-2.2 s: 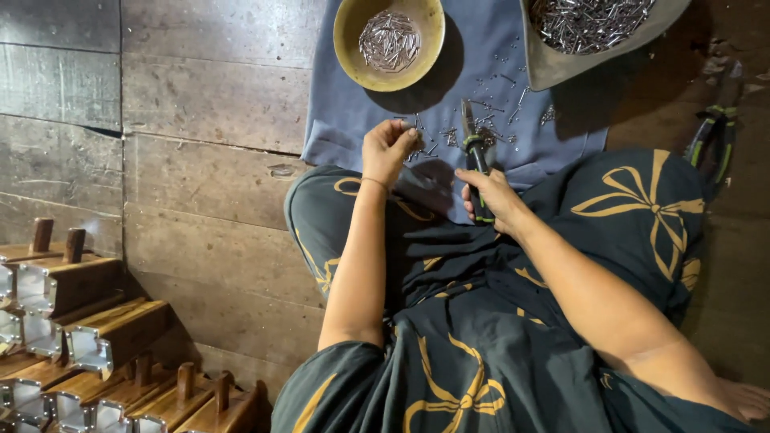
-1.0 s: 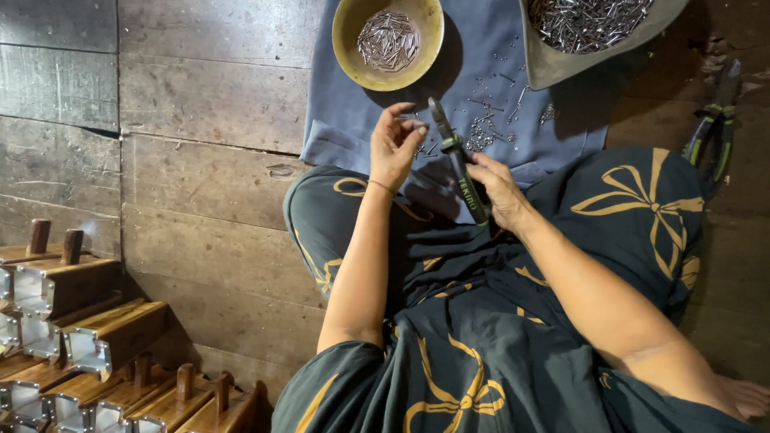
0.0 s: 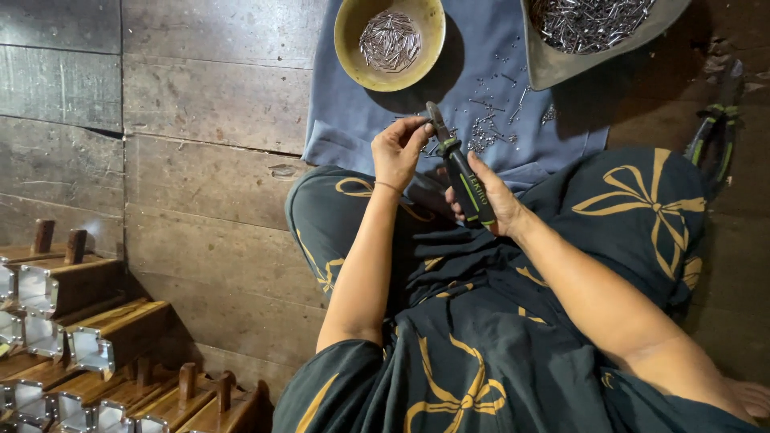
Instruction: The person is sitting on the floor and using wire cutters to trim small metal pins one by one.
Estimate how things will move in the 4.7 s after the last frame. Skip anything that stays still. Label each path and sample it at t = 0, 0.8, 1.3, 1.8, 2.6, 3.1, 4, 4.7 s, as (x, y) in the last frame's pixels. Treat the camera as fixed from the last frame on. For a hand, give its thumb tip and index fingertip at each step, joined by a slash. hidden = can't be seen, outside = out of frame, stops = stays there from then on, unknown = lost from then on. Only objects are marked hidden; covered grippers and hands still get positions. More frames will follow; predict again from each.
small metal pin: (427, 120) (442, 126) (445, 131) (428, 121) (434, 121) (434, 121) (442, 124) hidden
left hand: (430, 128)/(426, 121) (441, 131)/(442, 130) (442, 133)/(443, 133) (430, 124)/(431, 124) (434, 127)/(432, 123) (434, 127)/(431, 124) (446, 128)/(440, 126) (428, 118)/(430, 121)
right hand: (473, 147)/(450, 187) (445, 180)/(443, 197) (445, 191)/(446, 199) (474, 160)/(465, 156) (461, 167)/(454, 178) (474, 154)/(439, 174) (447, 178)/(449, 192) (436, 196)/(440, 204)

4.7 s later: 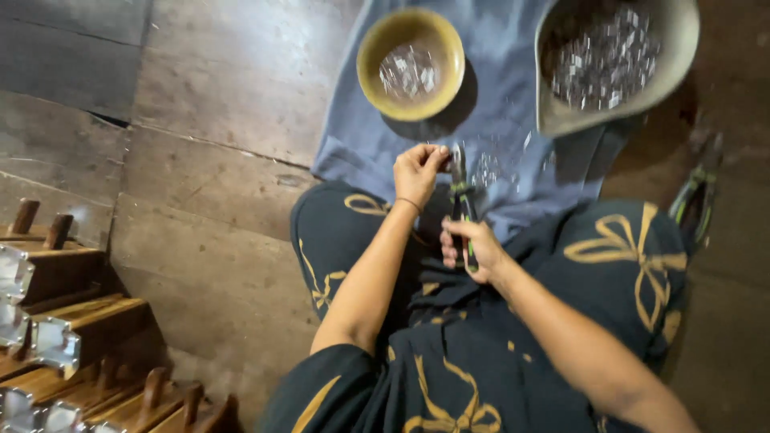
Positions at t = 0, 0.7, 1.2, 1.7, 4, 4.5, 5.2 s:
black and green wire cutters: (461, 195) (534, 181) (717, 190) outside hidden (540, 177) (481, 173)
left hand: (441, 149)/(442, 152) (428, 190)/(424, 181) (442, 187)/(439, 174) (442, 222)/(444, 204) (493, 255)/(473, 231) (492, 287)/(486, 286) (459, 273)/(454, 256)
right hand: (444, 220)/(447, 229) (514, 202)/(518, 207) (662, 225)/(687, 214) outside unknown

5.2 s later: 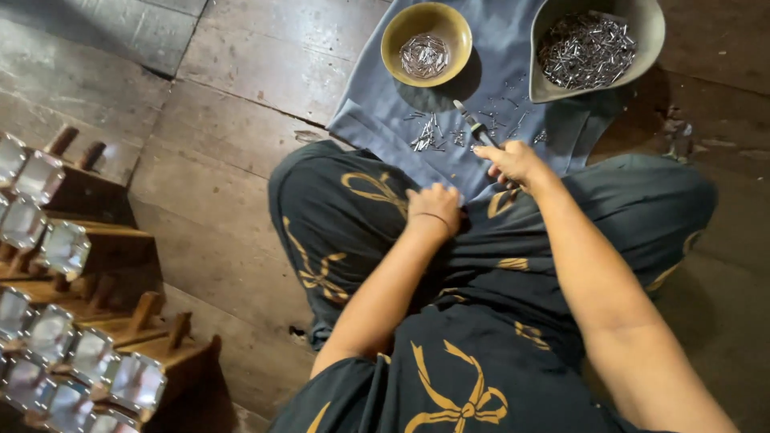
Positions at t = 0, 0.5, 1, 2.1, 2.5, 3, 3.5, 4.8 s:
black and green wire cutters: (480, 132) (482, 131) (478, 134) (475, 106) (477, 106) (468, 121) (464, 122) (463, 125)
small metal pin: hidden hidden hidden hidden hidden (434, 95) (436, 96) (455, 95)
left hand: (451, 209)/(447, 198) (429, 197)/(410, 188) (421, 172)/(423, 160) (418, 135)/(421, 131) (430, 106)/(431, 97) (434, 100)/(417, 73) (436, 102)/(402, 63) (453, 97)/(451, 95)
right hand: (478, 152)/(490, 163) (478, 151)/(495, 162) (478, 154)/(498, 156) (471, 122)/(483, 137) (475, 118)/(479, 140) (484, 135)/(475, 129) (476, 126)/(471, 130) (490, 117)/(444, 141)

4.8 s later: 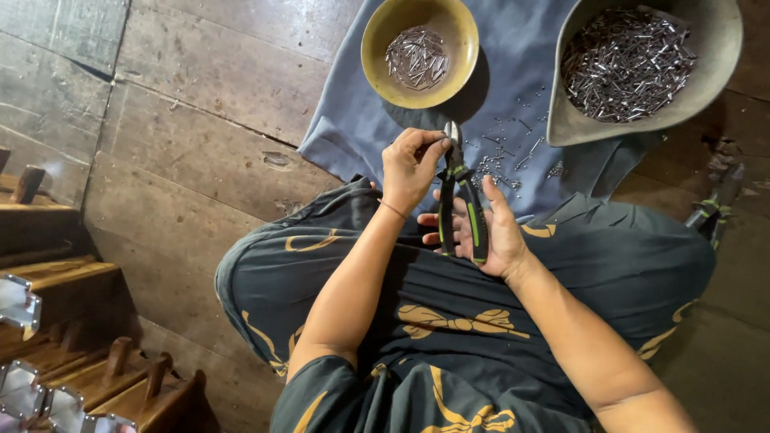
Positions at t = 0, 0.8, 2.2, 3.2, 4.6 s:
black and green wire cutters: (458, 179) (459, 185) (484, 173) (487, 170) (492, 166)
small metal pin: (449, 138) (455, 143) (403, 97) hidden hidden
left hand: (446, 142)/(443, 139) (452, 145)/(449, 145) (408, 105)/(406, 102) (409, 173)/(409, 167) (410, 191)/(417, 152)
right hand: (493, 175)/(434, 193) (449, 197)/(431, 209) (468, 189)/(460, 196) (461, 185)/(462, 193) (467, 182)/(469, 191)

